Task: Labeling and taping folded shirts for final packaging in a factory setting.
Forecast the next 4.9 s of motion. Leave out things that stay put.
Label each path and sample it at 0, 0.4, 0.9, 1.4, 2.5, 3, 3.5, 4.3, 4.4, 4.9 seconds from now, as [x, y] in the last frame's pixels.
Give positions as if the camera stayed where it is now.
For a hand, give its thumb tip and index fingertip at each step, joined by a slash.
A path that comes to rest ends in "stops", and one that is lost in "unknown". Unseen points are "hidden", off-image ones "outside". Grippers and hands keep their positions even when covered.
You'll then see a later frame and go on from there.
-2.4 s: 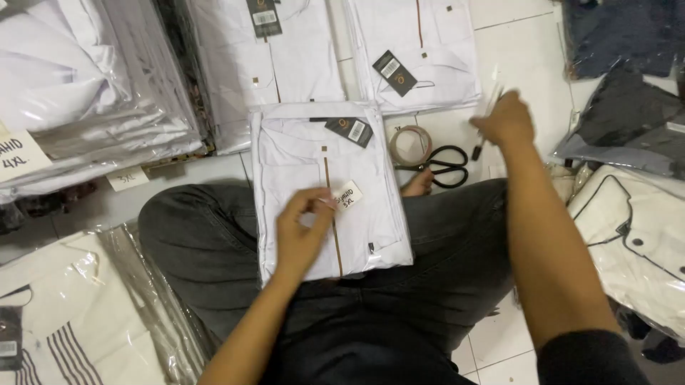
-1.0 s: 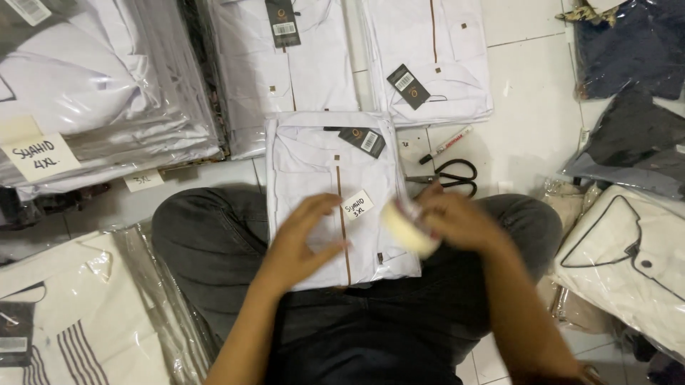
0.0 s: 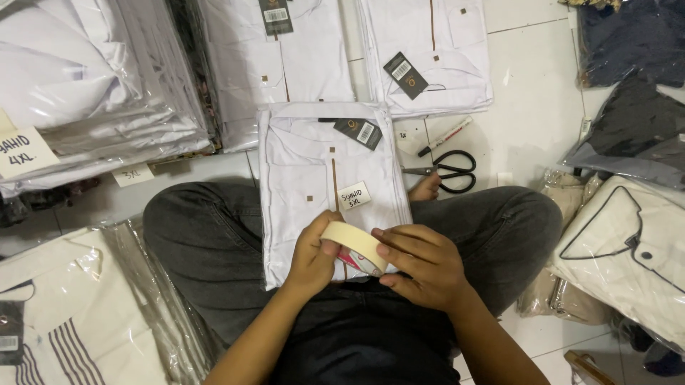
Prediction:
roll of masking tape: [354, 248] [360, 235] [361, 246] [360, 246] [371, 274] [371, 275] [373, 271] [367, 265] [371, 259] [372, 285]
left hand: [337, 234]/[345, 242] [316, 217]/[364, 226] [357, 230]/[367, 218] [376, 277]/[353, 256] [399, 304]/[384, 309] [396, 309]/[375, 305] [393, 311]/[368, 289] [351, 273]/[376, 225] [344, 260]/[378, 218] [379, 312]/[403, 280]
right hand: [379, 276]/[374, 245] [369, 270]/[386, 224] [376, 267]/[380, 235] [393, 256]/[394, 231] [403, 268]/[409, 272] [403, 272]/[410, 277] [404, 267]/[413, 275] [371, 293]/[387, 259] [368, 297]/[384, 261] [406, 277]/[413, 275]

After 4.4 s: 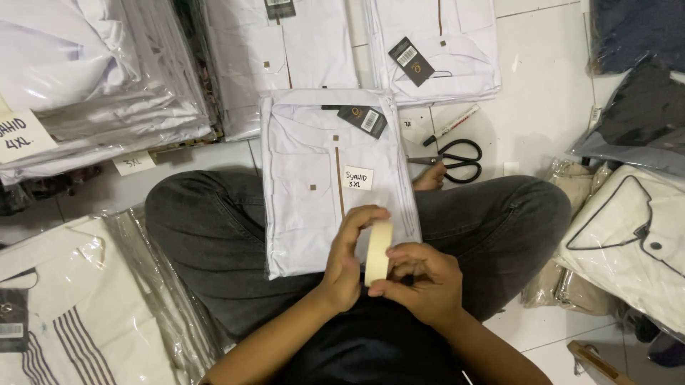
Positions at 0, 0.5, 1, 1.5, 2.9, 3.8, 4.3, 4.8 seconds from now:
roll of masking tape: [378, 253] [381, 280] [381, 285] [384, 279] [383, 267] [383, 269] [382, 263] [387, 268]
left hand: [349, 253]/[384, 211] [384, 307]/[410, 275] [389, 310]/[392, 297] [403, 297]/[391, 298] [397, 280]/[377, 287] [385, 261]/[386, 261] [373, 242]/[389, 238] [394, 275]/[391, 248]
right hand: [373, 291]/[390, 255] [412, 271]/[420, 270] [396, 285]/[401, 281] [401, 277]/[400, 279] [402, 247]/[402, 268] [404, 242]/[399, 252] [416, 237]/[408, 250] [404, 250]/[398, 245]

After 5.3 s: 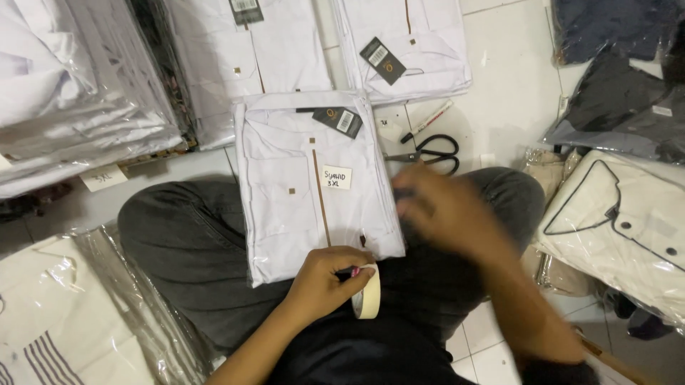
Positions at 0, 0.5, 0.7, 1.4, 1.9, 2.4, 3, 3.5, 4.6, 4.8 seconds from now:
roll of masking tape: [366, 291] [365, 298] [367, 298] [363, 295] [361, 301] [364, 306] [361, 310] [352, 291] [360, 278] [360, 278]
black-handled scissors: [426, 155] [432, 166] [425, 164] [473, 146] [436, 273] [416, 281] [412, 280] [452, 133] [434, 157] [434, 157]
small strip of masking tape: hidden hidden hidden hidden hidden hidden [352, 274] [326, 244] [340, 165] [343, 168]
left hand: [369, 275]/[371, 266] [360, 279]/[363, 276] [368, 279]/[366, 277] [356, 272]/[356, 276] [356, 279]/[352, 279] [358, 278]/[356, 285] [349, 273]/[349, 280] [335, 272]/[330, 241] [331, 167]/[331, 161] [330, 180]/[315, 160]
right hand: [400, 207]/[396, 183] [462, 171]/[442, 153] [447, 173]/[421, 144] [491, 159]/[470, 129] [459, 309]/[425, 266] [432, 316]/[393, 271] [427, 310]/[391, 278] [461, 153]/[460, 124] [355, 169]/[351, 163] [359, 163]/[358, 159]

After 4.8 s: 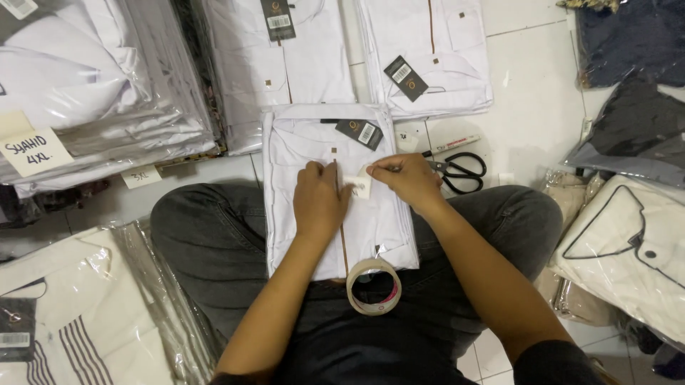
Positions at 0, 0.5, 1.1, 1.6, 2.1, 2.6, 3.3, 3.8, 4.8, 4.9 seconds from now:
paper label reading SYAHID 3XL: [359, 188] [354, 196] [354, 196] [357, 200] [354, 191] [360, 200] stops
left hand: [347, 188]/[334, 168] [344, 194]/[347, 186] [347, 196]/[348, 184] [352, 198]/[346, 188] [353, 195]/[347, 192] [352, 203]/[355, 189] [353, 202]/[354, 187] [353, 202]/[353, 187] [349, 192]/[346, 171] [347, 191]/[341, 169]
right hand: [377, 172]/[375, 168] [371, 180]/[374, 174] [370, 183]/[371, 181] [366, 184]/[365, 182] [368, 184]/[365, 182] [368, 186]/[367, 183] [366, 187]/[364, 185] [365, 188]/[363, 187] [362, 192]/[359, 172] [361, 192]/[360, 164]

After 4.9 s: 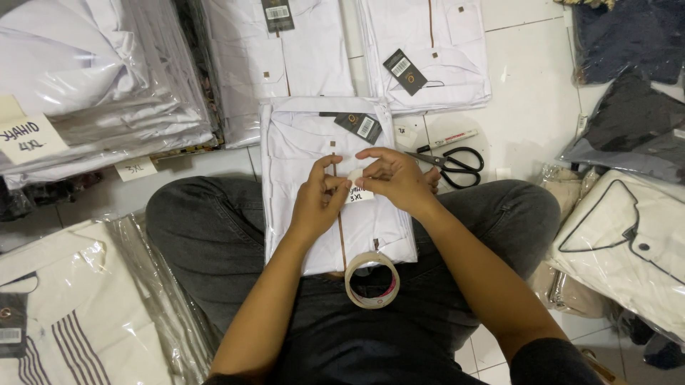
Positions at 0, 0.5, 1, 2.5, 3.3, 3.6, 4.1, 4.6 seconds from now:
bundle of bagged white shirts with brown stripe: [337, 184] [337, 184] [337, 184] [306, 86] stops
paper label reading SYAHID 3XL: [360, 192] [361, 193] [375, 180] [342, 163] stops
small strip of masking tape: [355, 175] [356, 177] [369, 164] [338, 149] stops
left hand: [345, 184]/[339, 162] [351, 180]/[349, 181] [317, 166]/[286, 148] [291, 105]/[284, 77] [337, 140]/[329, 102] [333, 136]/[327, 102] [344, 147]/[326, 101] [341, 148]/[326, 103]
right hand: [358, 186]/[357, 158] [364, 187]/[363, 150] [384, 180]/[391, 150] [349, 159]/[365, 144] [349, 163]/[373, 154] stops

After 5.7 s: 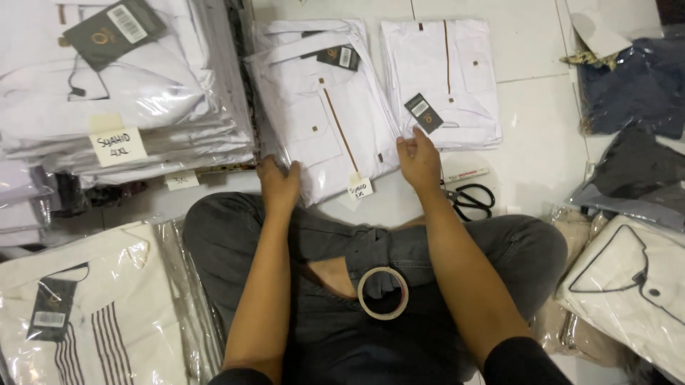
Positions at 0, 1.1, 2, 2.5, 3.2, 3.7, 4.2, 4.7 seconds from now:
bundle of bagged white shirts with brown stripe: [326, 115] [155, 25] [37, 6] [19, 6] outside stops
paper label reading SYAHID 3XL: [360, 190] [179, 159] [63, 123] [40, 125] outside stops
small strip of masking tape: [355, 180] [172, 130] [54, 95] [28, 98] outside stops
left hand: [298, 166]/[277, 158] [62, 45]/outside outside outside outside [124, 158]/[110, 182] [128, 158]/[116, 178] [278, 190]/[254, 171]
right hand: [399, 139]/[416, 131] [312, 14]/[297, 12] [196, 10]/outside [193, 6]/outside [266, 56]/[259, 40] [236, 76]/[242, 67] [245, 74]/[250, 81] [395, 172]/[399, 159]

